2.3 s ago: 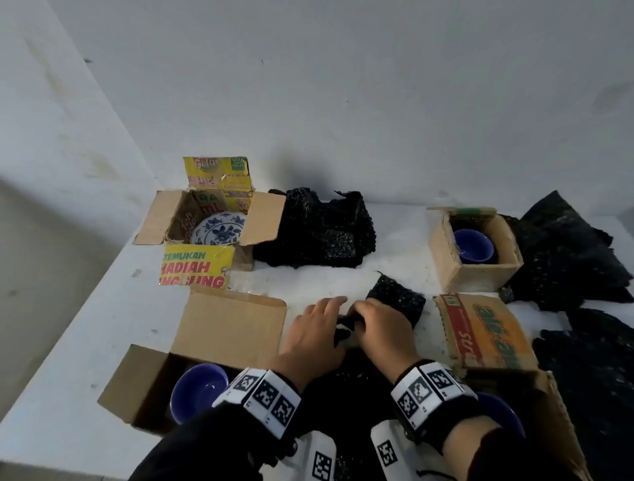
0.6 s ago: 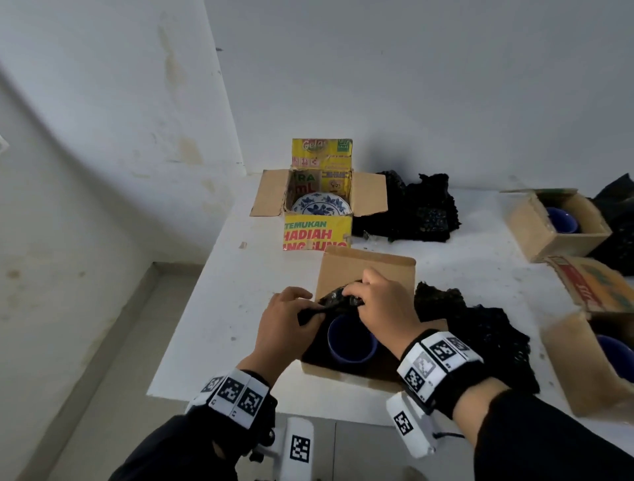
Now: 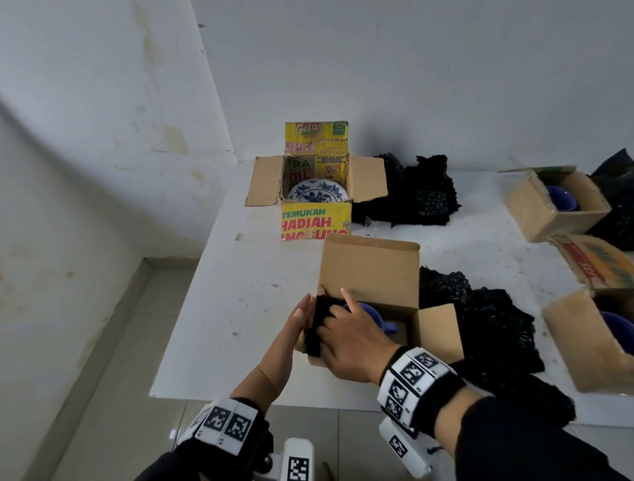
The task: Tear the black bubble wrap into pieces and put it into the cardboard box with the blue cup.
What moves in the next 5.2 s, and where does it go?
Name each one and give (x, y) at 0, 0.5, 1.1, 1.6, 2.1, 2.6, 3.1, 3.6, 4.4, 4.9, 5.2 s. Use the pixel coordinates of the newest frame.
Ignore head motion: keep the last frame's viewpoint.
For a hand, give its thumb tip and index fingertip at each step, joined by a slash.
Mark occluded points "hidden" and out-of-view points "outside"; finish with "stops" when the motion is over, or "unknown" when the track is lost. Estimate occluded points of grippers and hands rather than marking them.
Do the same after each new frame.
black bubble wrap piece: (525, 394) (525, 394) (525, 394) (525, 394) (517, 359) (572, 303) (522, 258) (397, 302) (389, 298) (389, 302) (397, 317)
left hand: (312, 307)/(315, 294) (302, 314)/(311, 297) (313, 306)/(317, 295) (440, 322)/(440, 289) (512, 367)/(522, 329) (545, 302)/(554, 269) (484, 267)/(497, 253) (378, 306)/(390, 292) (320, 311)/(333, 300) (316, 310)/(317, 296) (318, 310)/(321, 297)
right hand: (317, 340)/(325, 340) (313, 358)/(324, 360) (314, 334)/(327, 339) (468, 332)/(453, 324) (516, 383)/(525, 369) (582, 296)/(589, 292) (536, 270)/(540, 254) (429, 315)/(420, 313) (400, 331)/(397, 330) (372, 337)/(381, 308) (364, 316)/(384, 330)

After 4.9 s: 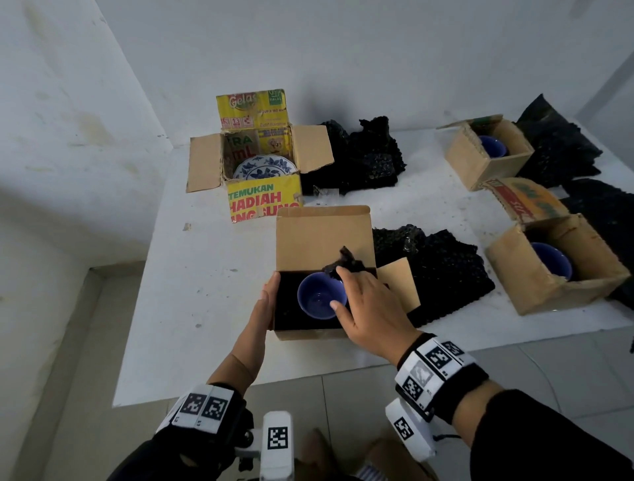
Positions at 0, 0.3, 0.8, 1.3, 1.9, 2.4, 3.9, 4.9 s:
plain brown cardboard box: (325, 288) (324, 286) (325, 285) (325, 287) (326, 284) (344, 277) (344, 277) (326, 286)
black bubble wrap piece: (347, 266) (356, 279) (359, 284) (364, 280) (364, 282) (360, 301) stops
black bubble wrap piece: (398, 243) (398, 243) (398, 243) (398, 243) (398, 243) (402, 239) (403, 181) (344, 269)
left hand: (273, 284)/(276, 272) (276, 284)/(280, 272) (273, 289)/(286, 271) (271, 293)/(280, 270) (275, 290)/(283, 270) (407, 237)/(404, 210) (411, 180)/(410, 175) (276, 279)/(291, 269)
right hand: (334, 301)/(341, 273) (325, 283)/(346, 293) (371, 320)/(352, 293) (339, 308)/(344, 271) (339, 309)/(341, 271) (435, 245)/(429, 222) (453, 155)/(441, 157) (371, 307)/(360, 299)

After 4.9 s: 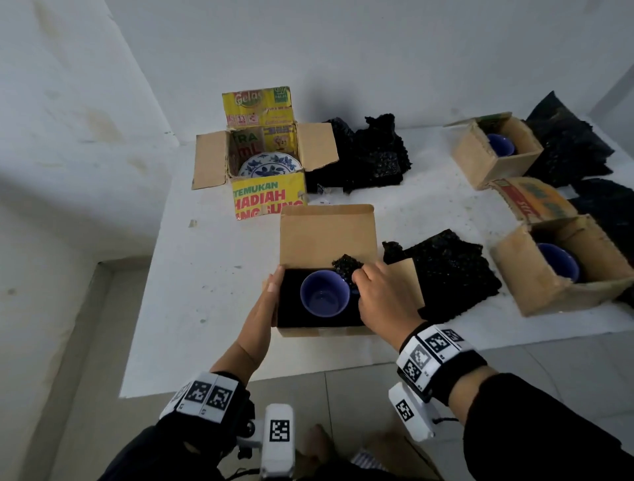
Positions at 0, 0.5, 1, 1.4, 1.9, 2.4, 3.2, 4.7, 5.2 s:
black bubble wrap piece: (347, 268) (346, 270) (362, 275) stops
black bubble wrap piece: hidden hidden hidden hidden hidden (445, 259) (456, 250) (340, 315) (336, 334)
left hand: (279, 276)/(294, 267) (264, 278)/(283, 269) (254, 281)/(266, 266) (267, 283)/(281, 268) (284, 275)/(296, 263) (448, 263)/(440, 230) (443, 252)/(444, 241) (284, 282)/(289, 271) unknown
right hand: (374, 306)/(362, 297) (348, 290)/(343, 267) (325, 299)/(339, 262) (359, 314)/(342, 276) (358, 307)/(341, 276) (448, 275)/(440, 246) (474, 262)/(472, 258) (363, 315)/(354, 319) (359, 312)/(341, 318)

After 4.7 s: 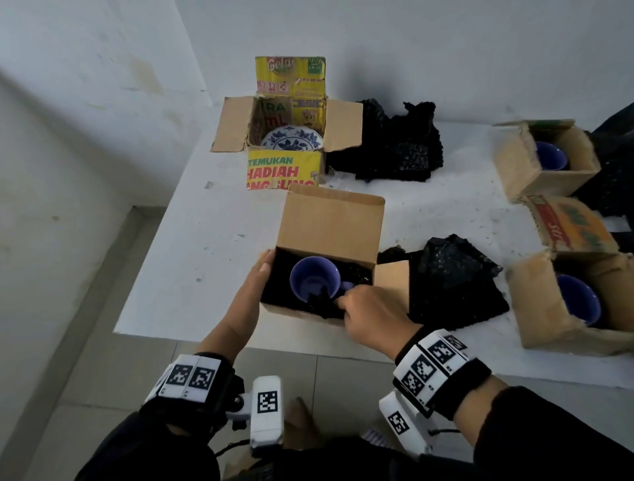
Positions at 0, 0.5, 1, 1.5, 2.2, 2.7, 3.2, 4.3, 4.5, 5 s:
plain brown cardboard box: (322, 270) (321, 270) (320, 270) (321, 270) (321, 270) (321, 269) (323, 271) (338, 261) stops
black bubble wrap piece: (325, 303) (315, 321) (315, 319) (327, 309) (326, 310) (325, 309) (329, 307) hidden hidden hidden
black bubble wrap piece: (454, 260) (454, 260) (454, 260) (454, 260) (454, 260) (454, 260) (454, 260) (459, 253) (467, 247) (478, 228)
right hand: (347, 308)/(339, 311) (342, 305)/(323, 306) (327, 312)/(329, 313) (347, 294)/(339, 279) (335, 302)/(336, 263) (312, 312)/(332, 274) (342, 295)/(337, 268) (473, 275)/(468, 271) (483, 269)/(477, 263) (496, 232)/(484, 219)

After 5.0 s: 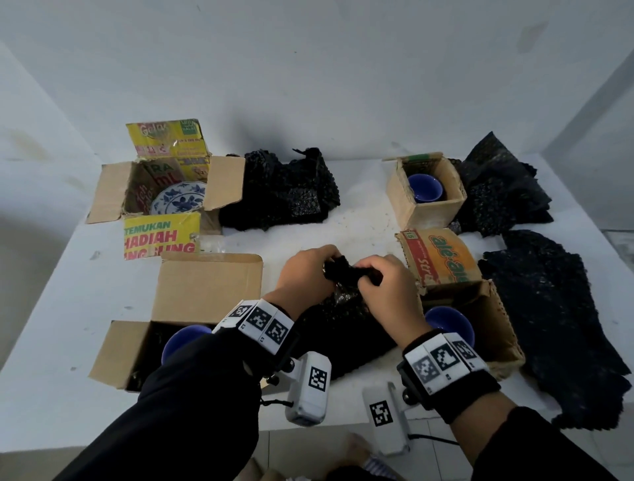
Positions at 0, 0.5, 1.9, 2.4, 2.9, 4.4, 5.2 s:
plain brown cardboard box: (196, 332) (196, 332) (188, 342) (188, 340) (186, 342) (198, 330) (198, 330)
black bubble wrap piece: (347, 276) (261, 266) (151, 351) (150, 355) (159, 351) hidden hidden
small black bubble wrap scrap: hidden hidden (242, 319) (242, 319) (242, 319) (316, 301) (249, 295)
left hand: (330, 278)/(341, 263) (247, 266)/(240, 255) (97, 339)/(138, 323) (94, 345)/(143, 325) (91, 341)/(140, 324) (306, 300)/(311, 289) (239, 297)/(234, 290)
right hand: (365, 277)/(352, 265) (282, 261)/(262, 253) (132, 380)/(160, 381) (132, 383)/(175, 379) (141, 377)/(169, 368) (310, 306)/(307, 302) (264, 289)/(250, 283)

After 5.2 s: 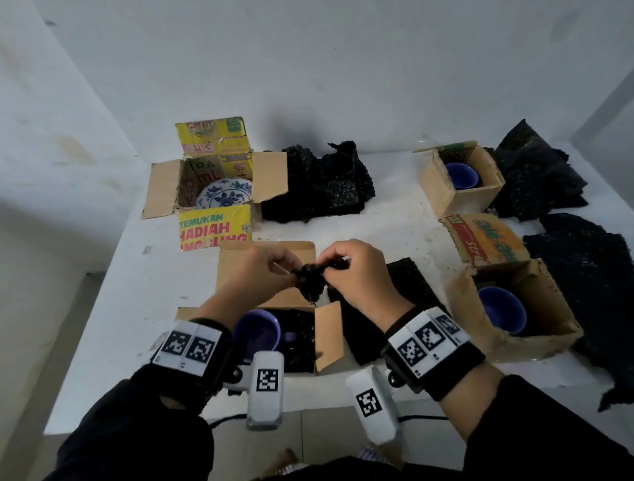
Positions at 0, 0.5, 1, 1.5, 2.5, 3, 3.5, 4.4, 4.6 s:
small black bubble wrap scrap: (312, 278) (291, 324) (288, 320) (294, 320) (296, 322) (297, 323) (297, 323) hidden hidden
black bubble wrap sheet: (386, 312) (386, 312) (386, 312) (386, 312) (386, 312) (383, 307) (371, 304) (371, 266) (323, 265)
left hand: (303, 280)/(301, 272) (205, 314)/(221, 295) (202, 334)/(217, 307) (199, 333)/(216, 307) (198, 316)/(221, 300) (398, 311)/(400, 281) (381, 331)/(353, 308) (370, 251)/(367, 221) (298, 267)/(289, 226)
right hand: (328, 271)/(317, 265) (290, 328)/(287, 324) (286, 322)/(283, 306) (257, 330)/(272, 299) (231, 343)/(239, 343) (404, 306)/(404, 283) (412, 318)/(420, 290) (413, 263)/(409, 242) (372, 259)/(367, 240)

